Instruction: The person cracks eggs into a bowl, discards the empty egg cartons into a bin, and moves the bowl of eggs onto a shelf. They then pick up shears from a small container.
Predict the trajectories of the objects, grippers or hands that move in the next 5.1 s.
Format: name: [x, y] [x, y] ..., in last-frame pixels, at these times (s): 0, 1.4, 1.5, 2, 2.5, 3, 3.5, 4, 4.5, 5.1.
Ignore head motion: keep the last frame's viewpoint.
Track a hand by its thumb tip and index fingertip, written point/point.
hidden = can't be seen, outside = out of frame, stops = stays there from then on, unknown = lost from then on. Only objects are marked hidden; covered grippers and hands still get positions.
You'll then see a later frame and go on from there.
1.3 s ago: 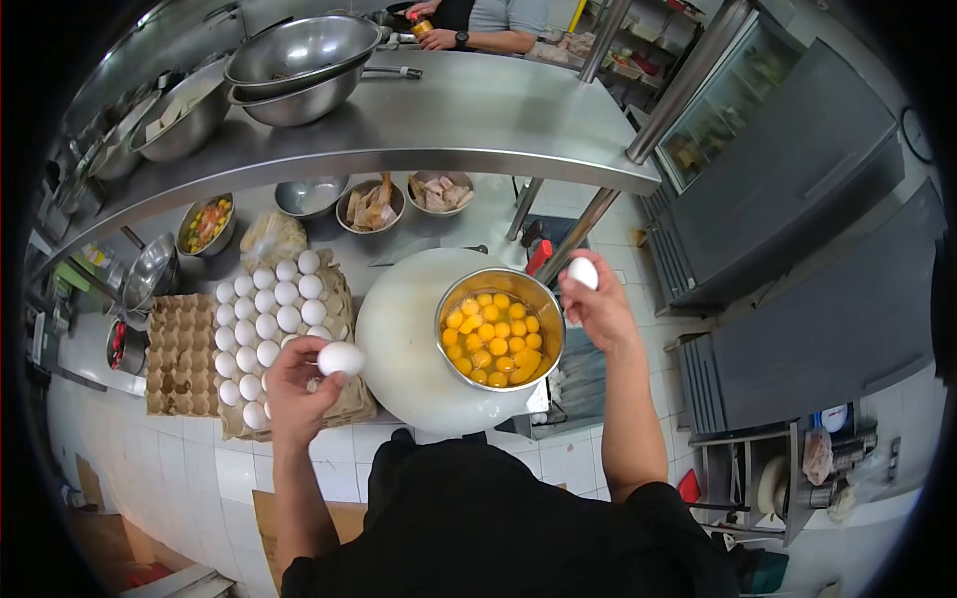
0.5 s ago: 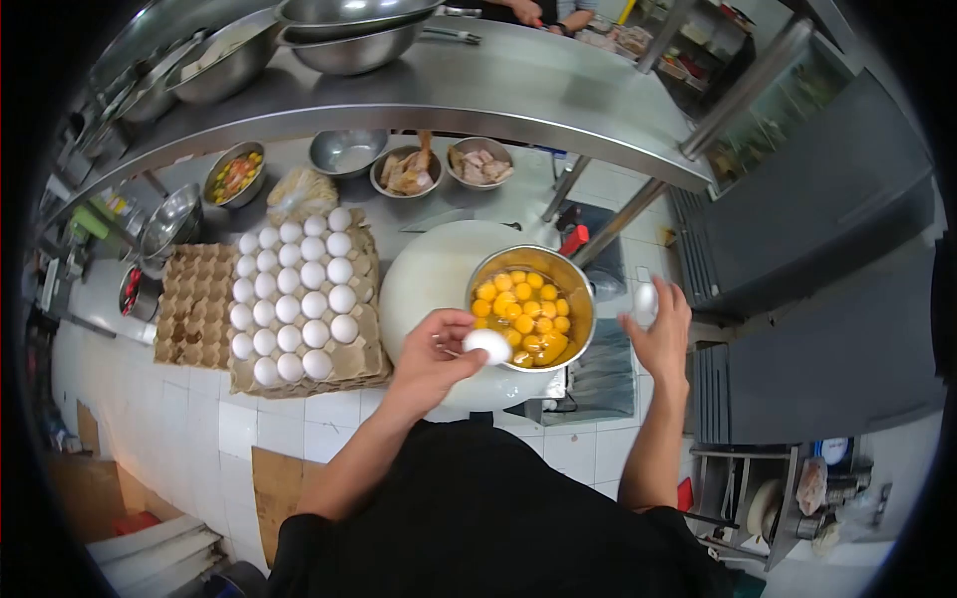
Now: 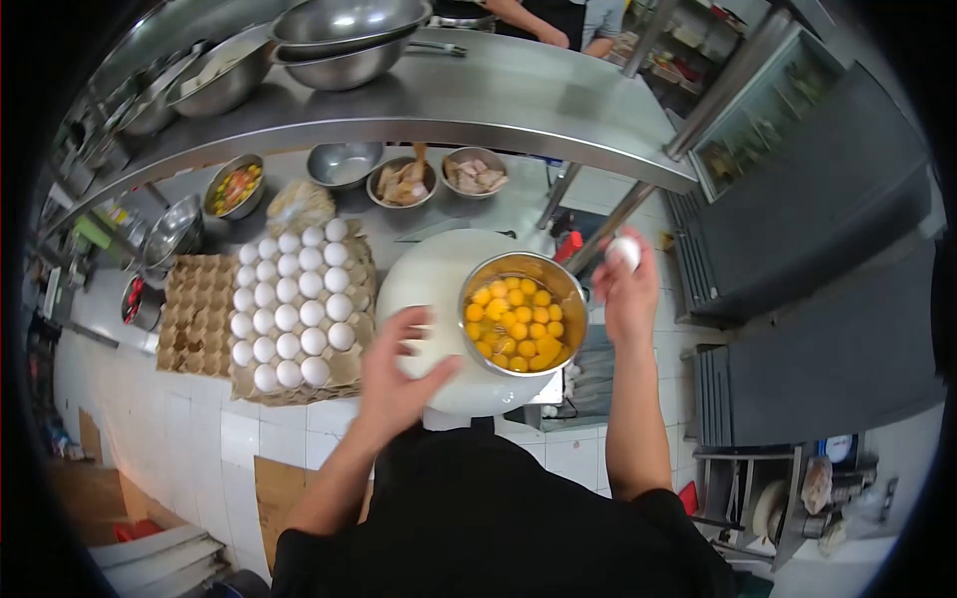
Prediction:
white egg: [624, 254] [505, 286] [512, 278] hidden hidden hidden hidden hidden hidden hidden
white egg: [314, 371] [347, 353] [375, 351] [487, 363] [622, 237] [557, 283] [659, 297] hidden hidden hidden
white egg: [289, 374] [289, 374] [289, 374] [289, 374] [289, 374] [284, 369] [404, 362] [593, 274] [608, 264] [635, 279]
white egg: [265, 377] [265, 377] [265, 377] [265, 377] [265, 377] [265, 377] [265, 377] [265, 377] [264, 377] [363, 348]
left hand: [453, 359]/[424, 307] [347, 369]/[328, 344] [375, 366]/[358, 342] [487, 371]/[473, 332] [299, 363]/[267, 344] [292, 368]/[271, 361] [406, 365]/[395, 343] [461, 364]/[434, 316] [273, 378]/[253, 368] [363, 346]/[355, 328]
right hand: [614, 250]/[621, 225] [487, 296]/[506, 270] [493, 287]/[512, 247] [562, 350]/[580, 300] [628, 222]/[622, 214] [540, 278]/[535, 272] [631, 284]/[662, 265] [577, 278]/[584, 249] [619, 247]/[605, 234] [605, 276]/[636, 245]

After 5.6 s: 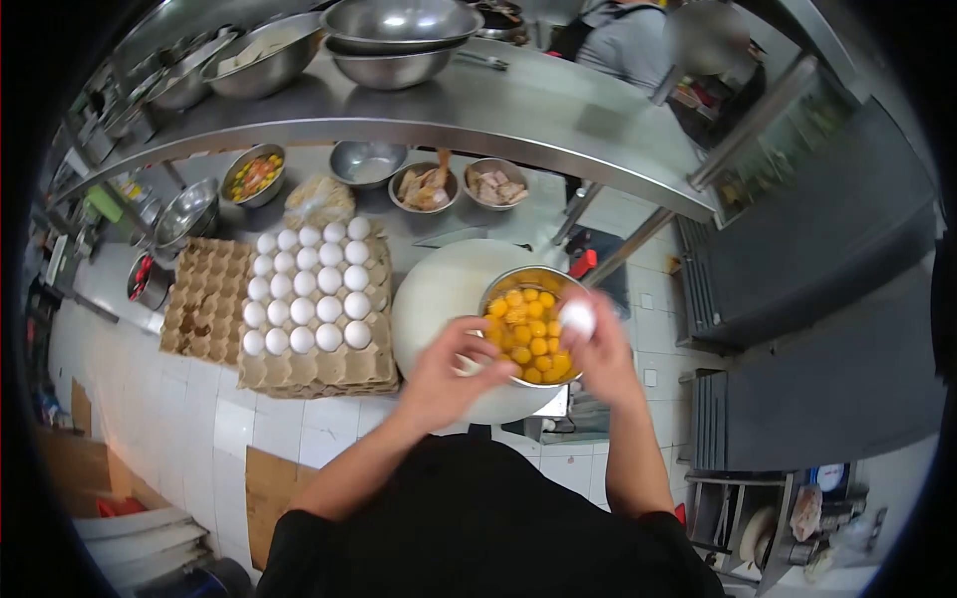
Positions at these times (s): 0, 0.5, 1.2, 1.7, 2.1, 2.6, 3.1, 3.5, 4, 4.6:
white egg: [577, 318] [647, 276] [582, 288] hidden hidden hidden hidden hidden hidden hidden
white egg: [357, 333] [359, 335] [409, 333] [548, 354] [638, 259] [576, 295] [671, 306] hidden hidden hidden
white egg: [357, 305] [357, 305] [357, 305] [357, 305] [357, 304] [357, 303] [479, 319] [574, 334] [650, 273] [533, 296]
white egg: [356, 278] [356, 278] [356, 278] [356, 278] [356, 278] [356, 278] [356, 278] [356, 278] [361, 278] [395, 280]
left hand: [508, 367]/[487, 321] [347, 349]/[350, 316] [406, 344]/[396, 316] [552, 361]/[538, 315] [377, 313]/[373, 275] [356, 313]/[359, 287] [473, 326]/[472, 298] [564, 336]/[554, 293] [356, 290]/[359, 267] [394, 296]/[387, 269]
right hand: [563, 329]/[566, 294] [660, 263]/[649, 250] [558, 289]/[582, 252] [548, 376]/[553, 318] [664, 246]/[664, 240] [560, 295]/[561, 284] [637, 296]/[668, 271] [561, 344]/[574, 297] [661, 261]/[652, 253] [517, 301]/[533, 286]

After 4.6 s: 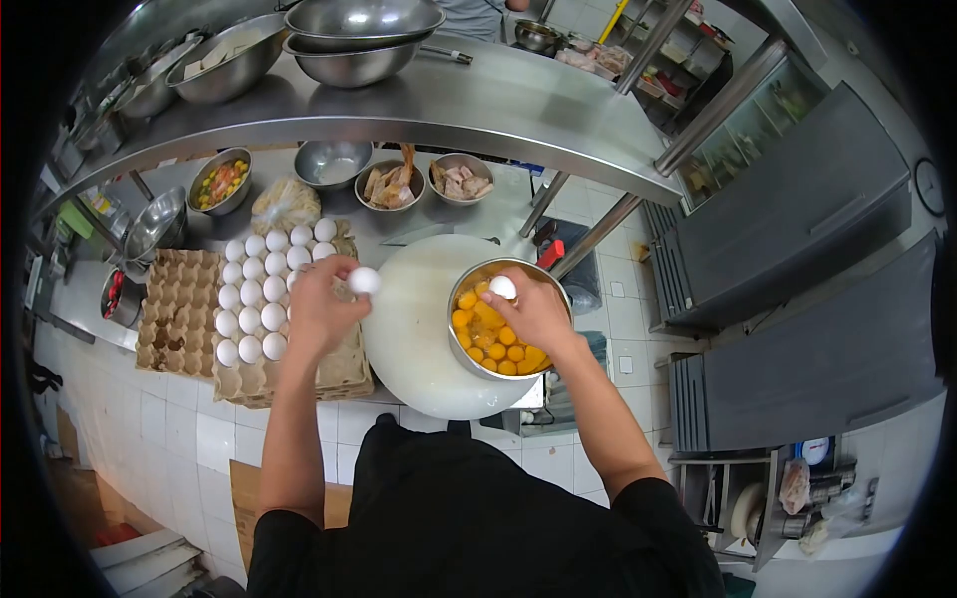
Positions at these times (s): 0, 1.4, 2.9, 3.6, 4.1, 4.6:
white egg: [363, 280] [572, 278] hidden hidden hidden hidden
white egg: [323, 251] [326, 254] [609, 252] [564, 279] hidden hidden
white egg: [325, 230] [325, 230] [337, 226] [399, 251] [520, 316] [620, 265]
left hand: [363, 296]/[354, 269] [323, 266]/[320, 242] [337, 242]/[333, 211] [402, 259]/[396, 232] [535, 327]/[527, 290] [360, 308]/[341, 271]
right hand: [486, 294]/[502, 278] [573, 264]/[564, 249] [618, 237]/[610, 230] [542, 276]/[565, 247] [519, 348]/[522, 301] [631, 251]/[622, 243]

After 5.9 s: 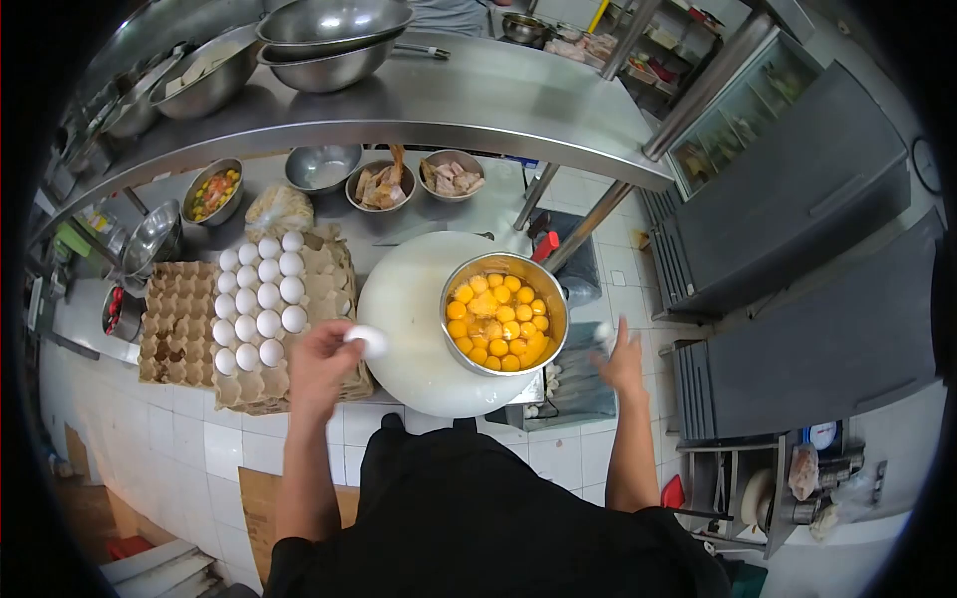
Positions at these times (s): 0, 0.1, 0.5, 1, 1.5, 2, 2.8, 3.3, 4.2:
white egg: [366, 341] [414, 349] [588, 267] [597, 261] [515, 281] hidden hidden hidden hidden
white egg: [295, 318] [295, 318] [295, 318] [294, 319] [365, 308] [517, 345] [575, 270] [534, 277] hidden
white egg: [292, 290] [292, 290] [292, 290] [292, 290] [292, 290] [292, 290] [293, 290] [358, 278] [594, 243]
left hand: [360, 339]/[357, 327] [410, 348]/[403, 331] [453, 334]/[428, 290] [292, 329]/[293, 304] [366, 323]/[354, 297] [517, 352]/[507, 317] [289, 300]/[292, 273] [358, 293]/[349, 263] [329, 253]/[323, 217]
right hand: [609, 332]/[631, 312] [603, 337]/[625, 317] [573, 267]/[582, 237] [596, 247]/[593, 229] [497, 286]/[512, 253] [564, 342]/[589, 291] [581, 254]/[572, 241] [510, 279]/[530, 250] [603, 220]/[592, 216]

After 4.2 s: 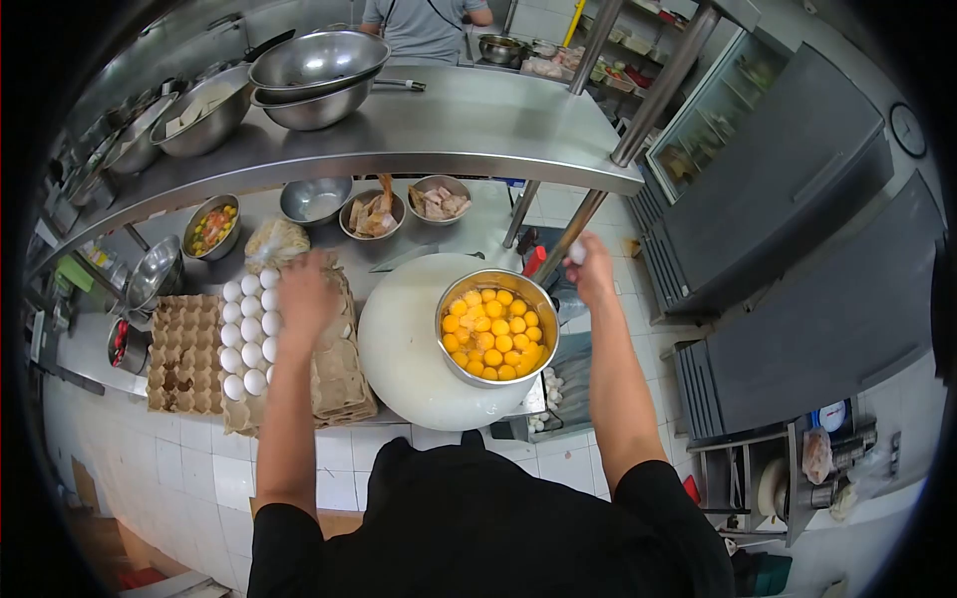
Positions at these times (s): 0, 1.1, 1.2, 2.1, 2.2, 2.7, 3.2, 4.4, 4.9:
white egg: [577, 251] [483, 289] [494, 284] hidden hidden hidden hidden hidden hidden
white egg: hidden [385, 276] [407, 279] [615, 238] [586, 241] [522, 294] [621, 291] hidden hidden
white egg: [292, 270] [292, 270] [292, 270] [292, 270] [291, 269] [288, 263] [437, 309] [508, 297] [627, 277]
white egg: [277, 376] [277, 376] [277, 376] [277, 376] [277, 376] [277, 376] [277, 376] [274, 372] [371, 347]
left hand: [327, 279]/[320, 246] [385, 289]/[372, 266] [408, 290]/[394, 267] [420, 258]/[401, 234] [337, 265]/[328, 242] [289, 271]/[287, 249] [443, 320]/[433, 296] [281, 369]/[266, 359] [376, 349]/[366, 328]
right hand: [583, 229]/[573, 226] [469, 301]/[477, 253] [475, 294]/[489, 242] [607, 223]/[607, 216] [594, 225]/[588, 222] [509, 289]/[508, 280] [596, 289]/[627, 261] [492, 297]/[494, 286] [604, 267]/[628, 247]

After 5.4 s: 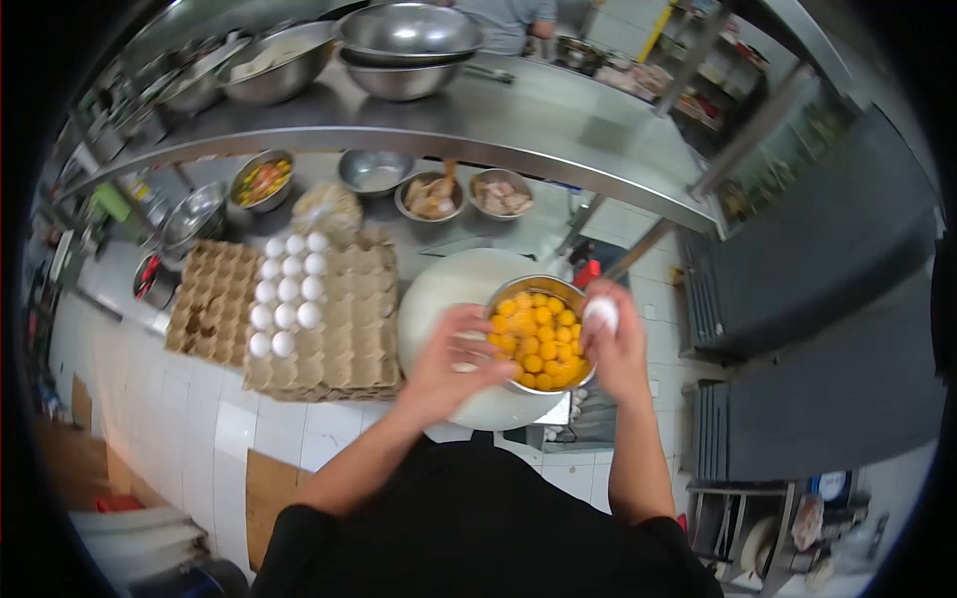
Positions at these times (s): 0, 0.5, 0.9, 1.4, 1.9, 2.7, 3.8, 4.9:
white egg: [600, 315] [648, 287] [546, 311] [692, 327] hidden hidden hidden hidden
white egg: [283, 344] [286, 342] [296, 328] [490, 362] [619, 302] [555, 301] hidden hidden
white egg: [259, 344] [259, 344] [259, 344] [259, 344] [259, 344] [257, 322] [670, 268] [660, 335]
white egg: [309, 315] [309, 315] [309, 315] [309, 315] [309, 315] [309, 315] hidden [456, 338]
left hand: [506, 365]/[484, 309] [296, 345]/[272, 335] [303, 329]/[281, 320] [492, 366]/[477, 339] [494, 356]/[472, 304] [262, 323]/[243, 316] [355, 308]/[324, 282] [451, 336]/[449, 323]
right hand: [587, 317]/[594, 286] [662, 275]/[653, 262] [531, 312]/[537, 304] [666, 317]/[694, 298] [603, 304]/[613, 277] [540, 298]/[551, 294] [667, 259]/[670, 251] [645, 341]/[673, 305]

